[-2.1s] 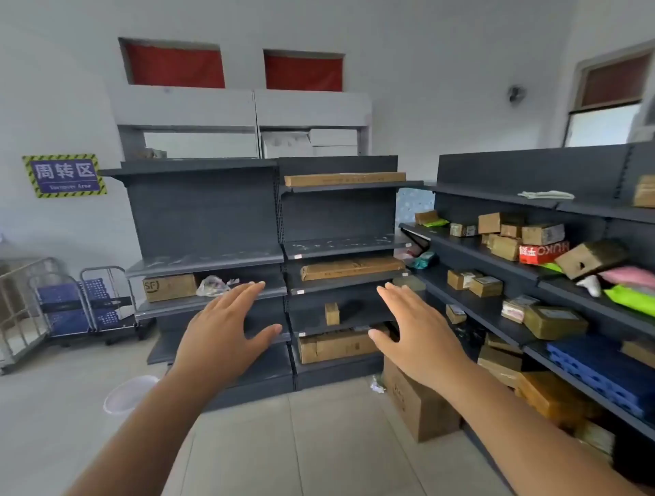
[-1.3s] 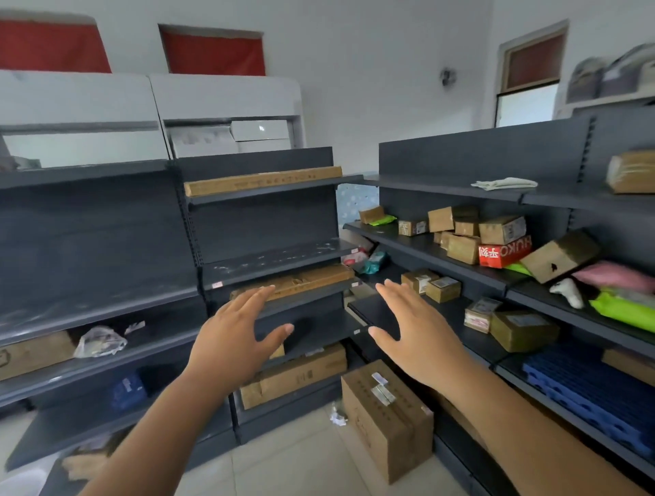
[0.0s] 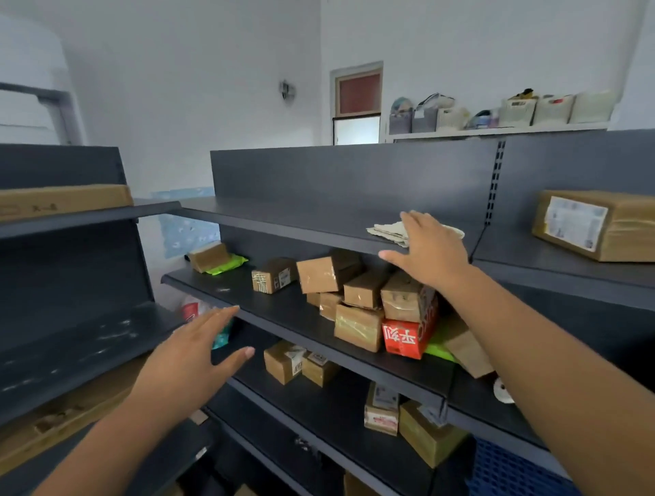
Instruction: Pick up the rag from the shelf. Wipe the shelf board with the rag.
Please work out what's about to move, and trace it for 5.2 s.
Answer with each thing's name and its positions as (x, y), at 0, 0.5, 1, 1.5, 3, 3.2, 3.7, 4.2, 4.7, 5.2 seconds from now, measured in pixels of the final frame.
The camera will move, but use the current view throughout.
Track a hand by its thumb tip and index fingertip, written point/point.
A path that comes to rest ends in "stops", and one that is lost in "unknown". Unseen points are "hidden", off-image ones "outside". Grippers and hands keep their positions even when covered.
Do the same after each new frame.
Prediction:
cream mesh rag: (404, 232) (406, 233) (275, 284) (119, 375) (6, 369) (28, 340) (115, 321) outside (78, 342) outside
left hand: (251, 350)/(237, 299) (283, 321)/(276, 294) (205, 324)/(202, 301) outside outside outside outside outside outside outside
right hand: (381, 252)/(403, 214) (378, 255)/(388, 235) (283, 257)/(288, 260) (124, 350)/(123, 359) outside (42, 328)/(39, 326) (100, 329)/(101, 326) (1, 332)/outside (60, 353)/(60, 348) outside

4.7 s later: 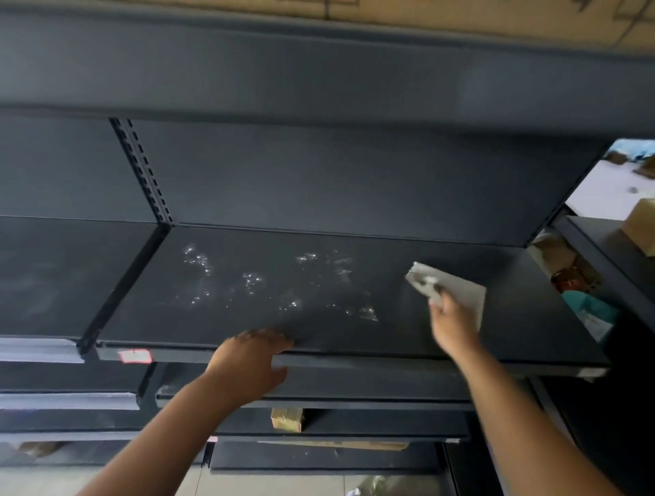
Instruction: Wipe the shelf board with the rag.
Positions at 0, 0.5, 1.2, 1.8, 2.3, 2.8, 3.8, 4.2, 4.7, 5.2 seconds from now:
cream mesh rag: (450, 289) (245, 272) (458, 278) (289, 226) (299, 280) (167, 248) (188, 231) (250, 243) (158, 220) (162, 286)
left hand: (289, 366)/(295, 335) (184, 368)/(194, 340) (164, 352)/(171, 349) (159, 348)/(168, 347) (135, 364)/(154, 338) (39, 337)/(55, 325) (42, 342)/(56, 333) (44, 343)/(54, 331) (38, 347)/(58, 331) (31, 357)/(58, 327)
right hand: (434, 300)/(432, 287) (261, 273)/(259, 264) (436, 275)/(435, 267) (304, 214)/(299, 217) (277, 294)/(279, 278) (176, 246)/(183, 232) (201, 217)/(204, 211) (233, 257)/(232, 242) (165, 216)/(170, 204) (138, 303)/(144, 286)

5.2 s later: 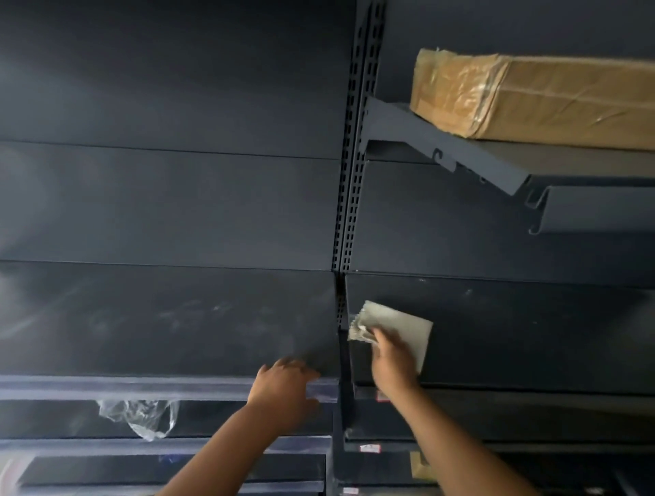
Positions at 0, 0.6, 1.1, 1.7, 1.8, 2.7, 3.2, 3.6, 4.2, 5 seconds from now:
cream mesh rag: (394, 329) (412, 294) (355, 293) (397, 316) (395, 312) (377, 290) (485, 276) (338, 277) (442, 301) (427, 274)
left hand: (315, 395)/(319, 368) (249, 386)/(252, 364) (232, 380)/(232, 368) (364, 381)/(366, 362) (378, 383)/(378, 363) (387, 378)/(383, 367) (375, 390)/(374, 370) (319, 386)/(321, 370) (279, 379)/(282, 374) (227, 387)/(242, 375)
right hand: (376, 345)/(371, 329) (398, 306)/(397, 292) (369, 295)/(367, 287) (392, 324)/(385, 314) (409, 308)/(403, 301) (392, 290)/(384, 288) (473, 284)/(469, 274) (347, 282)/(340, 275) (428, 311)/(423, 298) (421, 289)/(423, 275)

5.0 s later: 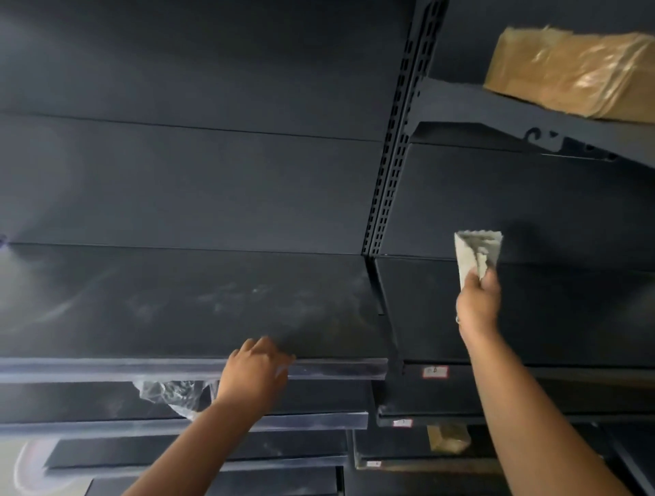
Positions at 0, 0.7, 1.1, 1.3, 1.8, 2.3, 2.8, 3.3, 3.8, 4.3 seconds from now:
cream mesh rag: (477, 256) (320, 272) (373, 277) (338, 307) (175, 283) (368, 289) (199, 261) (349, 265) (158, 253) (306, 238)
left hand: (283, 366)/(295, 354) (271, 373)/(277, 356) (244, 361)/(253, 352) (221, 359)/(233, 353) (142, 359)/(158, 357) (146, 351)/(164, 348) (157, 356)/(149, 360) (158, 357)/(147, 359) (156, 353)/(150, 355) (138, 356)/(150, 356)
right hand: (472, 270)/(471, 257) (334, 278)/(331, 273) (367, 290)/(369, 295) (322, 320)/(325, 307) (199, 277)/(196, 273) (349, 288)/(355, 284) (213, 258)/(210, 257) (328, 271)/(332, 266) (172, 249)/(172, 249) (304, 257)/(304, 251)

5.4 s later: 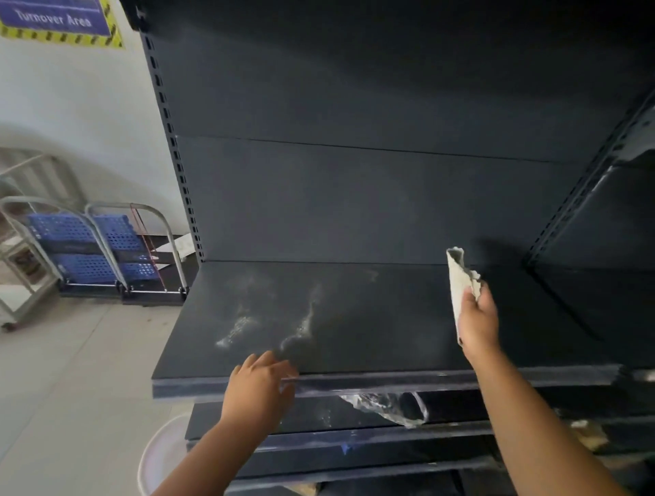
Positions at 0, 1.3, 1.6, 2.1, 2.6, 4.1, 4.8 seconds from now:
cream mesh rag: (463, 284) (424, 273) (295, 273) (420, 268) (230, 307) (314, 242) (193, 260)
left hand: (291, 384)/(298, 373) (305, 373)/(300, 375) (293, 371)/(294, 372) (220, 373)/(227, 373) (182, 382)/(200, 376) (162, 381)/(179, 376) (163, 386)/(178, 381)
right hand: (467, 289)/(466, 277) (407, 282)/(401, 276) (290, 278)/(285, 274) (411, 283)/(410, 274) (238, 310)/(237, 297) (317, 255)/(316, 245) (220, 253)/(213, 244)

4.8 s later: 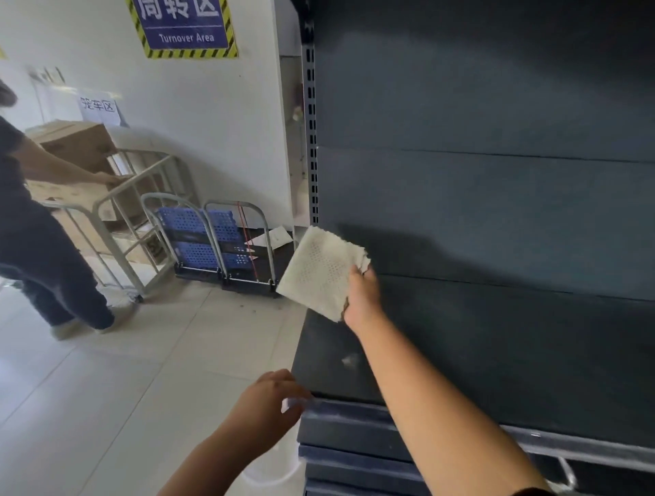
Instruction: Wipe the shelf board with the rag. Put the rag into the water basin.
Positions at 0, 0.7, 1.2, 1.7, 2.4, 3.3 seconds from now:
cream mesh rag: (322, 272) (392, 341) (293, 318) (346, 358) (146, 420) (218, 403)
left hand: (303, 402)/(315, 399) (278, 425)/(293, 401) (211, 419)/(224, 403) (189, 407)/(200, 395) (116, 420)/(134, 408) (195, 413)/(204, 385)
right hand: (348, 266)/(343, 258) (370, 350)/(363, 334) (321, 307)/(312, 295) (333, 373)/(329, 355) (170, 406)/(173, 394) (232, 417)/(237, 401)

